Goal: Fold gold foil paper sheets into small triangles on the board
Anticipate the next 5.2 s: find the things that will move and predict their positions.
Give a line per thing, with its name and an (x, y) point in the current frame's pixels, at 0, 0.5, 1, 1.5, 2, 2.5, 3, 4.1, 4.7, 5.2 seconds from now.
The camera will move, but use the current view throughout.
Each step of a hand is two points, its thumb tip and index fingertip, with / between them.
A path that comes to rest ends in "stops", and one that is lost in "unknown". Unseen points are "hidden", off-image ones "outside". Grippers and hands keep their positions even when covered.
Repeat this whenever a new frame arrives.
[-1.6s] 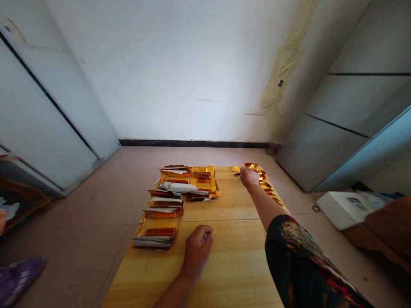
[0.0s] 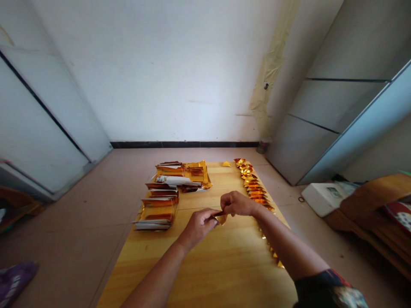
folded gold foil paper: (220, 216) (210, 215) (209, 213) (209, 211) (210, 211) (212, 212) (205, 212) (205, 210) (204, 211) (202, 213)
left hand: (216, 221)/(223, 214) (210, 217)/(213, 216) (211, 218)/(213, 217) (204, 206)/(211, 214) (206, 206)/(210, 215) (211, 213)/(213, 212) (209, 215)/(210, 211) (208, 212)/(209, 209) (208, 212)/(208, 215) (205, 213)/(205, 217)
right hand: (227, 212)/(224, 212) (217, 218)/(216, 214) (216, 215)/(215, 213) (214, 215)/(212, 206) (214, 216)/(212, 207) (213, 215)/(215, 210) (210, 214)/(214, 215) (211, 214)/(213, 214) (211, 215)/(209, 219) (209, 215)/(208, 216)

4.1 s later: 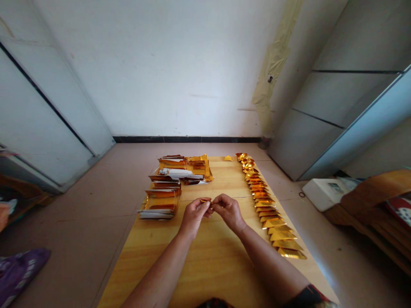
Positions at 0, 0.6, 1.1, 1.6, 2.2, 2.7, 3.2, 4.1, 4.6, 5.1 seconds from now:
left hand: (210, 202)/(211, 200) (210, 203)/(210, 206) (207, 204)/(208, 208) (206, 204)/(208, 206) (207, 205)/(209, 206) (207, 208)/(209, 209) (210, 211)/(211, 213) (210, 205)/(211, 206) (211, 206)/(211, 207) (211, 206)/(211, 209)

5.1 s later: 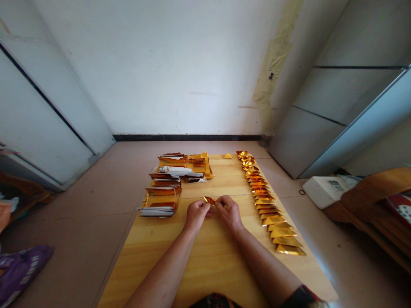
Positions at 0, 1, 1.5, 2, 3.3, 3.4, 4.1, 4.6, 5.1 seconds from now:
left hand: (211, 204)/(211, 207) (210, 199)/(208, 201) (207, 202)/(205, 198) (208, 207)/(211, 199) (208, 205)/(206, 204) (208, 205)/(206, 203) stops

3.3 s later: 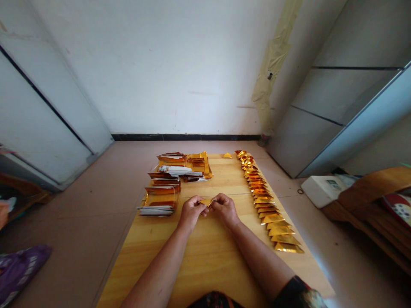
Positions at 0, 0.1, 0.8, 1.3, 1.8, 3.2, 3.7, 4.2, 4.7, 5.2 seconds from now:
left hand: (208, 204)/(205, 203) (207, 203)/(205, 202) (206, 202)/(206, 200) (208, 201)/(206, 202) (206, 199)/(204, 200) (209, 203)/(209, 204) (205, 205)/(207, 202) (206, 207)/(207, 211) (206, 214)/(210, 212) (207, 213)/(210, 212)

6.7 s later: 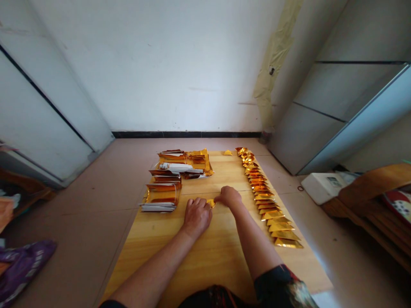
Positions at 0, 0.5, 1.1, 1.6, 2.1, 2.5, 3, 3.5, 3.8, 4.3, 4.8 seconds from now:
left hand: (210, 208)/(210, 208) (210, 205)/(209, 202) (206, 199)/(206, 191) (208, 196)/(209, 193) (206, 199)/(207, 193) (207, 201)/(208, 193) (206, 198)/(207, 192) (207, 201)/(208, 194) (208, 201)/(208, 193) stops
right hand: (216, 201)/(221, 196) (219, 201)/(217, 199) (218, 200)/(216, 201) (214, 200)/(213, 200) (214, 199)/(213, 200) (214, 198)/(213, 200) (214, 198)/(213, 198) (213, 200)/(210, 201) (213, 199)/(211, 201) (212, 201)/(211, 197) (213, 199)/(213, 197)

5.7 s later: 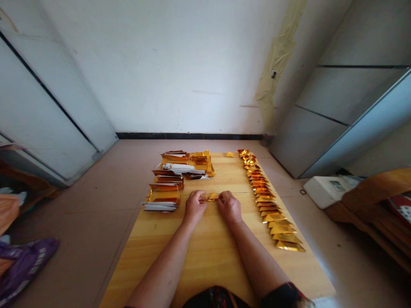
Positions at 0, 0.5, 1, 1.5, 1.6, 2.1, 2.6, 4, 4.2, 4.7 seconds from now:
folded gold foil paper: (213, 197) (213, 197) (213, 195) (223, 177) (226, 171) (232, 161) (231, 159) stops
right hand: (221, 199)/(219, 199) (222, 199)/(218, 199) (220, 196)/(219, 200) (229, 177)/(229, 180) (232, 169)/(232, 172) (237, 159)/(236, 161) (235, 158)/(234, 159) (204, 172)/(203, 170) (203, 172)/(201, 174) (202, 172)/(201, 173)

